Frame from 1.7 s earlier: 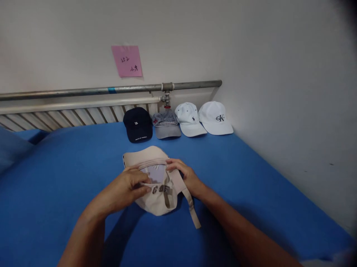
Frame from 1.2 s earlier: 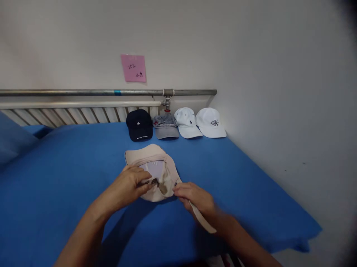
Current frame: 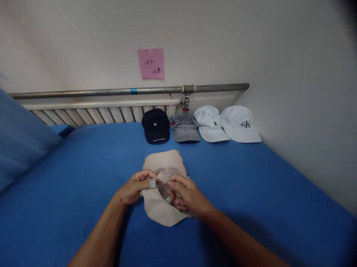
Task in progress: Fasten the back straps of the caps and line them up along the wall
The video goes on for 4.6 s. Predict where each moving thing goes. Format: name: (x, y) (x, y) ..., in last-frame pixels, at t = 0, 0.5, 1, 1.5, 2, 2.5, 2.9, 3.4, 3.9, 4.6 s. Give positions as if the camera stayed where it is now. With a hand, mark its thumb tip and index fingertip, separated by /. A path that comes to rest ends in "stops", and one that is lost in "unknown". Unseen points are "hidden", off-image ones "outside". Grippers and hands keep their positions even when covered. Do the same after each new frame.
left hand: (155, 183)/(155, 181) (156, 181)/(156, 182) (156, 182)/(158, 183) (158, 183)/(158, 184) (157, 186)/(159, 182) (157, 191)/(158, 184) (157, 188)/(158, 183) (158, 199)/(160, 187) (159, 195)/(159, 186) (160, 195)/(159, 186)
right hand: (166, 181)/(167, 188) (166, 186)/(168, 193) (166, 189)/(170, 196) (166, 190)/(169, 196) (166, 189)/(171, 196) (166, 191)/(171, 198) (166, 190)/(171, 198) (164, 192)/(170, 201) (168, 193)/(168, 187) (168, 195)/(168, 188)

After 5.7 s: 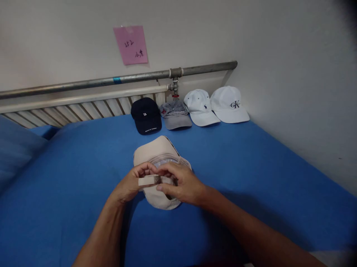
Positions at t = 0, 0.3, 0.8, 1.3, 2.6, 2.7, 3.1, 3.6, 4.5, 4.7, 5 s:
left hand: (158, 182)/(156, 173) (153, 176)/(157, 165) (154, 178)/(155, 182) (155, 187)/(153, 187) (153, 184)/(148, 184) (153, 186)/(147, 185) (152, 185)/(148, 181) (153, 184)/(153, 184) (154, 189)/(158, 182) (153, 189)/(159, 179) (154, 191)/(155, 184)
right hand: (158, 185)/(157, 177) (159, 182)/(161, 176) (158, 188)/(161, 178) (155, 195)/(160, 191) (155, 187)/(161, 187) (155, 187)/(161, 188) (155, 184)/(160, 187) (159, 184)/(150, 178) (158, 187)/(149, 188) (156, 187)/(151, 187) (160, 184)/(160, 185)

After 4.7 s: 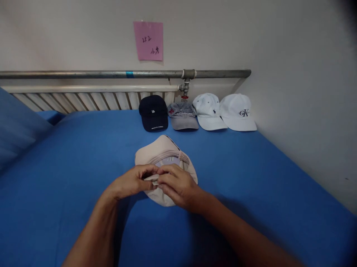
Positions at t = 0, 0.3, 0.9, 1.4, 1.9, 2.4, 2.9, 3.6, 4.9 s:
left hand: (158, 187)/(164, 177) (158, 188)/(159, 182) (159, 177)/(152, 172) (162, 179)/(153, 174) (161, 177)/(152, 173) (163, 177)/(154, 174) (162, 177)/(153, 174) (162, 176)/(153, 173) (163, 172)/(164, 166)
right hand: (162, 185)/(157, 184) (167, 182)/(167, 183) (168, 178)/(170, 180) (167, 179)/(167, 183) (167, 182)/(164, 179) (170, 178)/(166, 178) (169, 181)/(165, 178) (167, 180)/(163, 176) (173, 174)/(170, 169)

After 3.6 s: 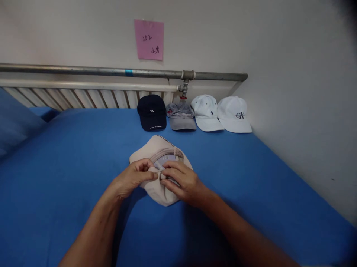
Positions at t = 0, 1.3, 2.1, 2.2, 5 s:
beige baseball cap: (162, 169) (164, 168) (164, 169) (165, 169) (146, 184)
left hand: (160, 175)/(151, 172) (161, 171)/(163, 165) (165, 188)/(163, 189) (165, 189)/(164, 189) unknown
right hand: (165, 179)/(161, 176) (172, 174)/(169, 169) (176, 180)/(172, 176) (177, 179)/(173, 176) (171, 169)/(168, 170)

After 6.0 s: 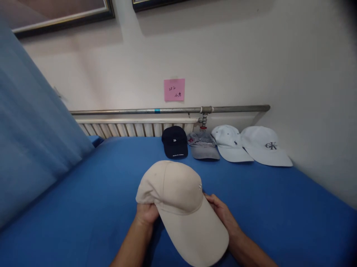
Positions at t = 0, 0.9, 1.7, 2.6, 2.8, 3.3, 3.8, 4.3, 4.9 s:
beige baseball cap: (181, 208) (184, 199) (192, 219) (222, 202) (227, 201) (152, 147) (148, 140) stops
left hand: (156, 182)/(159, 179) (156, 177)/(160, 174) (165, 189)/(168, 185) (196, 212)/(199, 203) (204, 223)/(203, 203) (142, 167)/(140, 158) (141, 152)/(142, 145) (138, 151)/(138, 149) (156, 152)/(146, 145)
right hand: (202, 194)/(199, 197) (207, 190)/(207, 190) (219, 183)/(208, 183) (250, 174)/(249, 171) (254, 175)/(253, 171) (228, 175)/(223, 177) (228, 171)/(223, 174) (222, 174)/(216, 176) (215, 173)/(210, 177)

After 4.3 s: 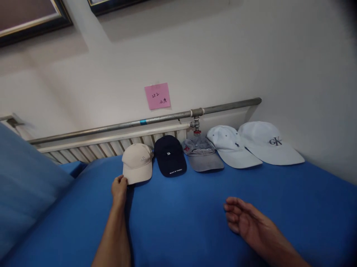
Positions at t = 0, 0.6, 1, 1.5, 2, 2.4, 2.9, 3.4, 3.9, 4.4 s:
left hand: (126, 177)/(125, 173) (147, 174)/(135, 167) (171, 174)/(175, 164) (170, 177)/(172, 168) (144, 180)/(133, 172) (145, 176)/(131, 173) (142, 184)/(129, 183) (190, 209)/(182, 196) (200, 196)/(191, 183) (217, 266)/(203, 229)
right hand: (237, 200)/(229, 201) (228, 200)/(221, 205) (222, 203)/(218, 208) (221, 204)/(218, 210) (220, 206)/(218, 209) (219, 207)/(217, 210) (215, 210)/(213, 213) (213, 227)/(211, 227) (216, 227)/(213, 226) (222, 210)/(219, 207)

